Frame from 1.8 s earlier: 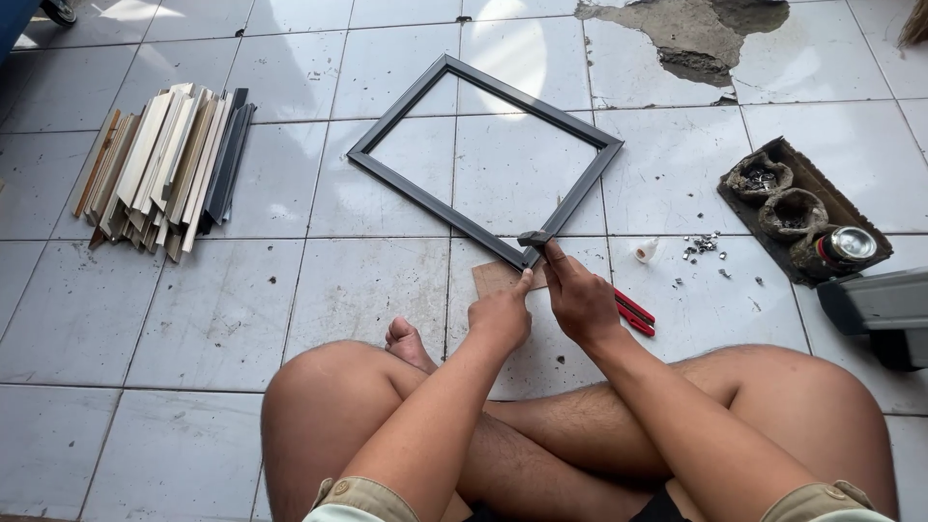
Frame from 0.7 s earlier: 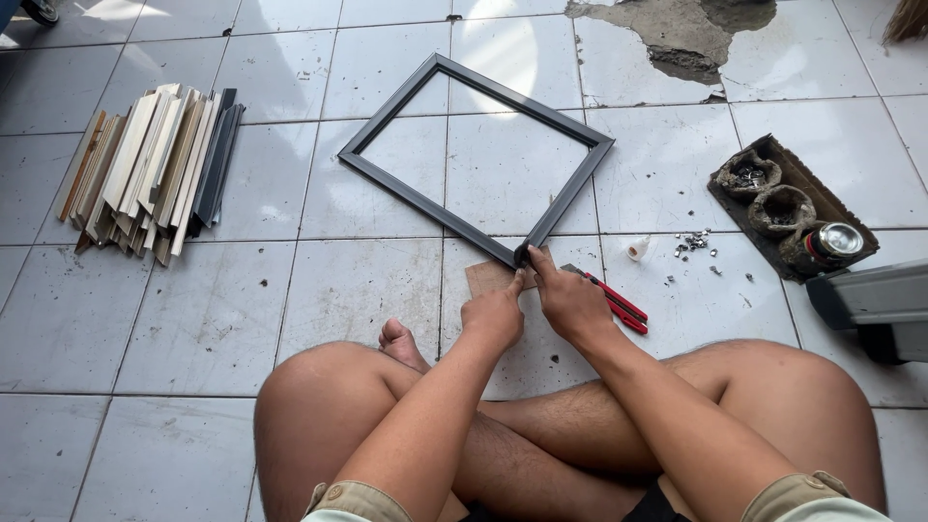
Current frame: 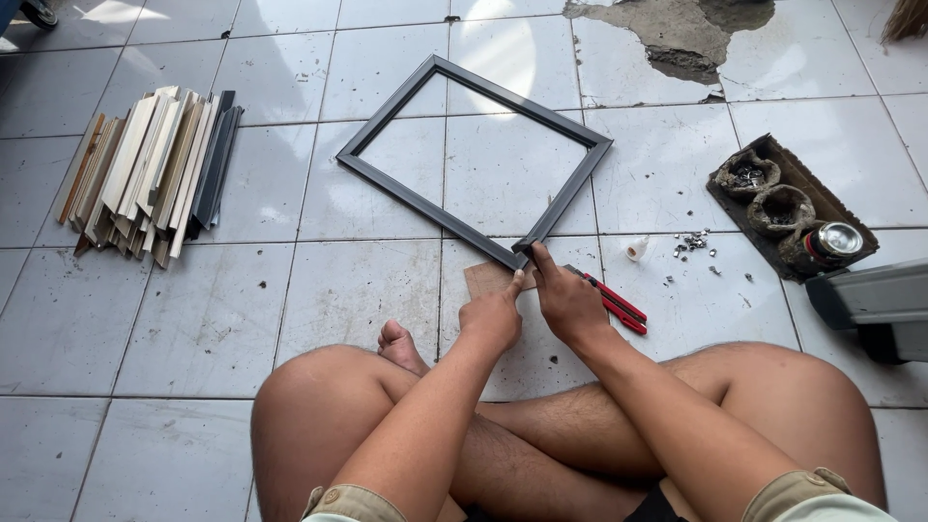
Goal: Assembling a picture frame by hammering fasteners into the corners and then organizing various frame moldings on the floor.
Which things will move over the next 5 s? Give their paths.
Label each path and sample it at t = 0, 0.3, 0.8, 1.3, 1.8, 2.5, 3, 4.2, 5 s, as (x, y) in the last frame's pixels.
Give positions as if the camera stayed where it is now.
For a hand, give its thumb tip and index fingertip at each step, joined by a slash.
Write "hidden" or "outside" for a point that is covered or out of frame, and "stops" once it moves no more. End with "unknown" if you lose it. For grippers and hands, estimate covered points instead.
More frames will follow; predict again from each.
dark gray picture frame: (474, 161) (474, 157) (471, 157) (471, 163) (487, 146) (525, 158) (485, 156) (510, 154) (518, 147)
small hammer with wooden handle: (560, 286) (557, 292) (555, 298) (530, 345) stops
left hand: (514, 314)/(515, 277) (515, 314)/(515, 277) (502, 239)/(504, 253) (458, 232)/(474, 246) (422, 242)/(433, 253) (417, 222)/(442, 229) (469, 229)/(479, 230) (519, 260)/(491, 244) (513, 263)/(504, 235)
right hand: (544, 270)/(535, 242) (541, 279)/(530, 254) (527, 294)/(534, 281) (492, 271)/(490, 246) (564, 211)/(555, 202) (676, 156)/(655, 161) (552, 271)/(551, 261) (537, 267)/(536, 274) (560, 242)/(553, 244)

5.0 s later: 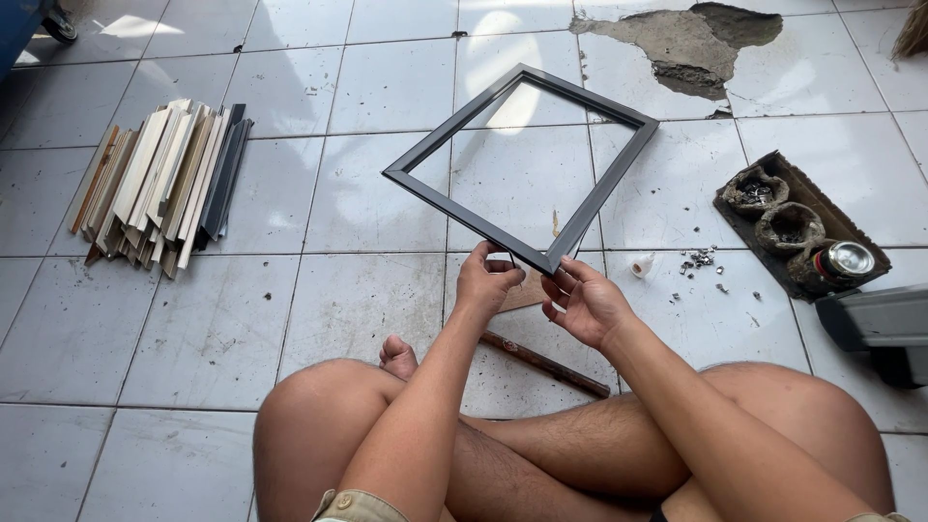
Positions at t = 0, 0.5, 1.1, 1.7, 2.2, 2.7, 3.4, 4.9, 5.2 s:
left hand: (518, 280)/(509, 253) (509, 277)/(499, 251) (503, 271)/(504, 267) (509, 299)/(508, 302) (532, 316)/(520, 288) (533, 325)/(522, 289) (533, 321)/(517, 291) (540, 321)/(523, 286) (511, 295)/(494, 264)
right hand: (566, 260)/(558, 262) (568, 253)/(569, 264) (543, 266)/(533, 282) (537, 284)/(533, 296) (734, 207)/(724, 207) (724, 279)/(718, 271) (726, 252)/(728, 248) (538, 270)/(530, 242) (589, 237)/(588, 211)

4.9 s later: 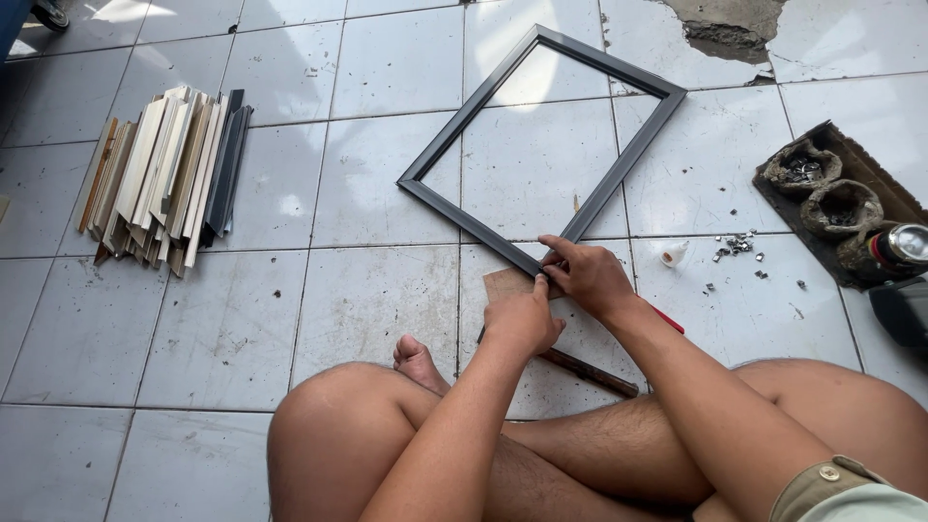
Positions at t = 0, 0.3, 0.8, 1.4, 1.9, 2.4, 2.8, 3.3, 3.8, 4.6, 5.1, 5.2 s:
small hammer with wooden handle: (560, 358) (560, 358) (560, 358) (560, 358) (575, 306) (593, 294) (578, 301) (582, 303) (588, 288) (581, 309) stops
left hand: (554, 321)/(536, 282) (522, 299)/(504, 264) (425, 364)/(405, 306) (456, 371)/(450, 315) (477, 369)/(459, 329) (539, 331)/(527, 286) (537, 324)/(528, 283) stops
right hand: (552, 267)/(543, 237) (610, 235)/(608, 205) (760, 337)/(774, 339) (590, 383)/(587, 360) (578, 327)/(573, 316) (589, 295)/(575, 259) (573, 301)/(549, 264) (577, 302)/(555, 265) (574, 288)/(563, 244) (570, 306)/(550, 270) stops

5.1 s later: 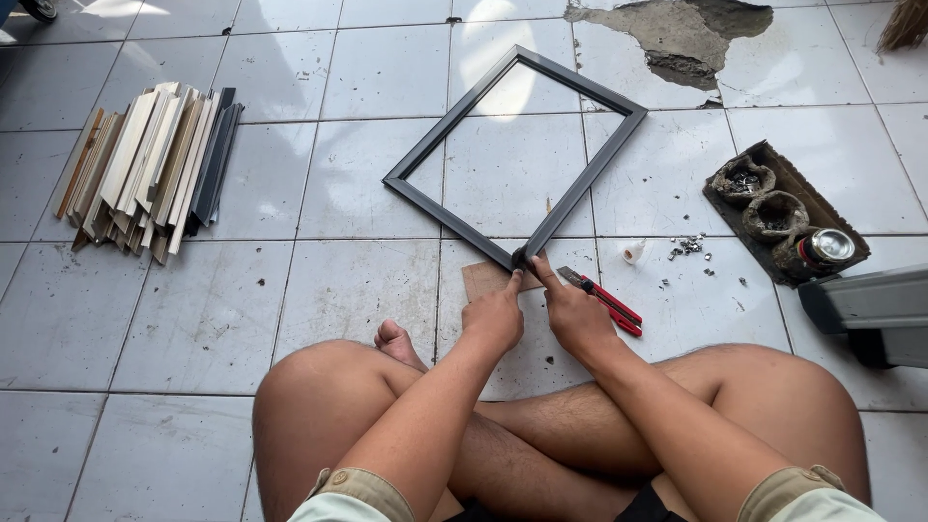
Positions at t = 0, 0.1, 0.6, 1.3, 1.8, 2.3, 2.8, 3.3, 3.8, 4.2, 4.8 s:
small hammer with wooden handle: (563, 294) (563, 293) (558, 285) (541, 350) stops
left hand: (512, 311)/(513, 277) (512, 311)/(513, 277) (515, 308)/(511, 278) (523, 257)/(508, 307) (531, 266)/(510, 311) (530, 270)/(513, 313) (531, 275)/(511, 299) (533, 276)/(515, 307) (535, 276)/(514, 303) (534, 279)/(515, 309) (532, 295)/(510, 275)
right hand: (553, 290)/(536, 256) (554, 291)/(536, 258) (555, 291)/(555, 272) (609, 281)/(602, 276) (695, 280)/(683, 271) (692, 266)/(685, 255) (697, 256)/(693, 252) (714, 266)/(712, 259) (713, 259)/(711, 256) (710, 277)/(706, 268) (700, 234)/(697, 225)

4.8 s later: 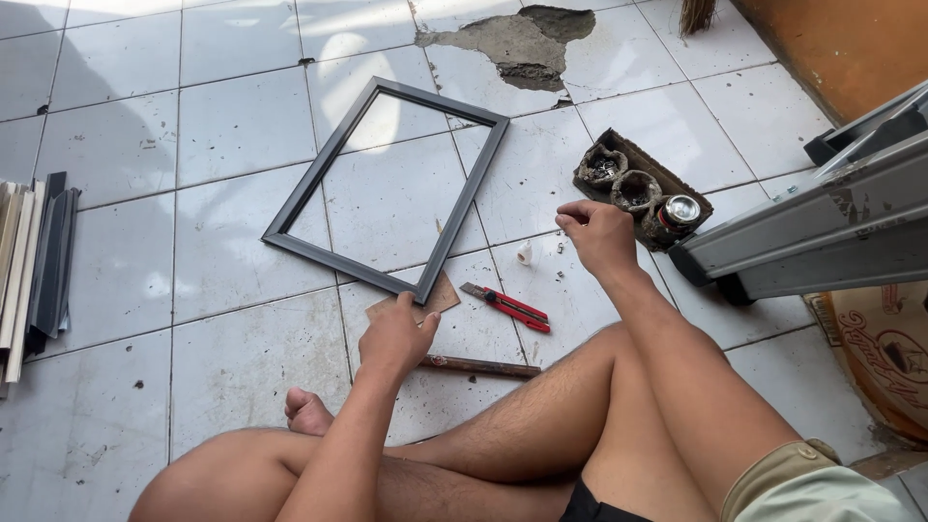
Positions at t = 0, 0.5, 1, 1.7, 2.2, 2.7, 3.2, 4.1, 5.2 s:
dark gray picture frame: (390, 186) (372, 182) (367, 182) (372, 186) (378, 191) stops
small hammer with wooden handle: (465, 365) (465, 365) (465, 365) (465, 365) (450, 362) (466, 293) (463, 300) (466, 313) (462, 315)
left hand: (432, 315)/(409, 301) (419, 333)/(404, 305) (429, 338)/(403, 308) (430, 342)/(404, 311) (395, 323)/(389, 312) (409, 345)/(399, 309) (418, 338)/(416, 305) stops
right hand: (566, 221)/(561, 213) (422, 266)/(420, 260) (407, 294)/(402, 290) (412, 293)/(405, 286) (446, 381)/(435, 357) (454, 305)/(455, 285) (447, 303)/(426, 272) (449, 316)/(429, 286) (447, 317)/(426, 289)

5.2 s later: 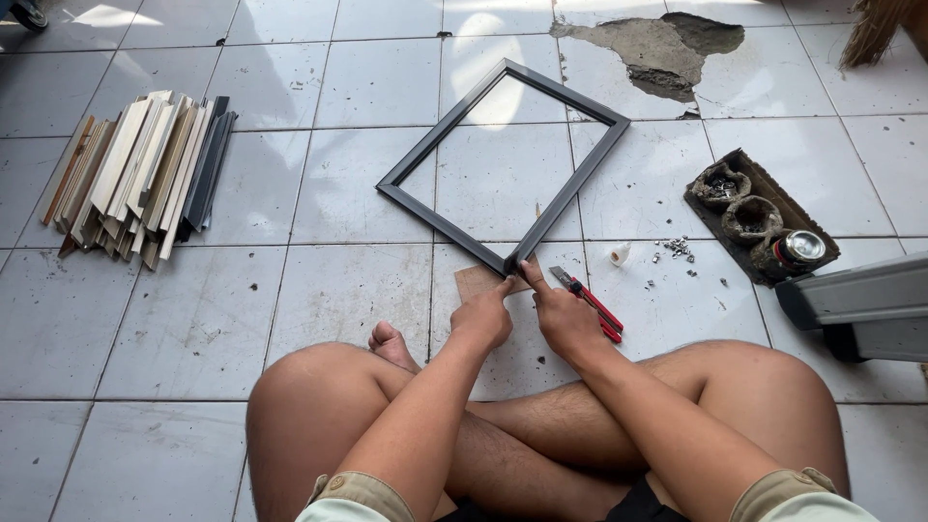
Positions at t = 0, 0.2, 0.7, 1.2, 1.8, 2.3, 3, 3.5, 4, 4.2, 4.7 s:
dark gray picture frame: (503, 164) (503, 164) (503, 159) (500, 159) (500, 145) (502, 146) (513, 158) (498, 159) stops
small hammer with wooden handle: (552, 299) (551, 291) (544, 288) (516, 333) stops
thin brown rectangular board: (493, 281) (493, 281) (493, 281) (493, 281) (493, 281) (493, 281) (504, 273) (508, 275) (511, 275) (514, 272) (509, 279)
left hand: (501, 311)/(508, 283) (500, 310)/(507, 283) (497, 269)/(499, 270) (452, 227)/(458, 243) (433, 232)/(429, 250) (499, 242)/(484, 212) (497, 306)/(490, 278) (502, 321)/(496, 282) (506, 323)/(496, 278) (510, 321)/(501, 277) (512, 312)/(506, 273)
right hand: (541, 295)/(526, 264) (541, 289)/(527, 256) (531, 295)/(540, 288) (474, 334)/(489, 323) (522, 242)/(511, 220) (553, 240)/(541, 250) (543, 232)/(534, 234) (548, 240)/(553, 240) (565, 235)/(563, 235) (630, 189)/(611, 187) (707, 273)/(703, 262)

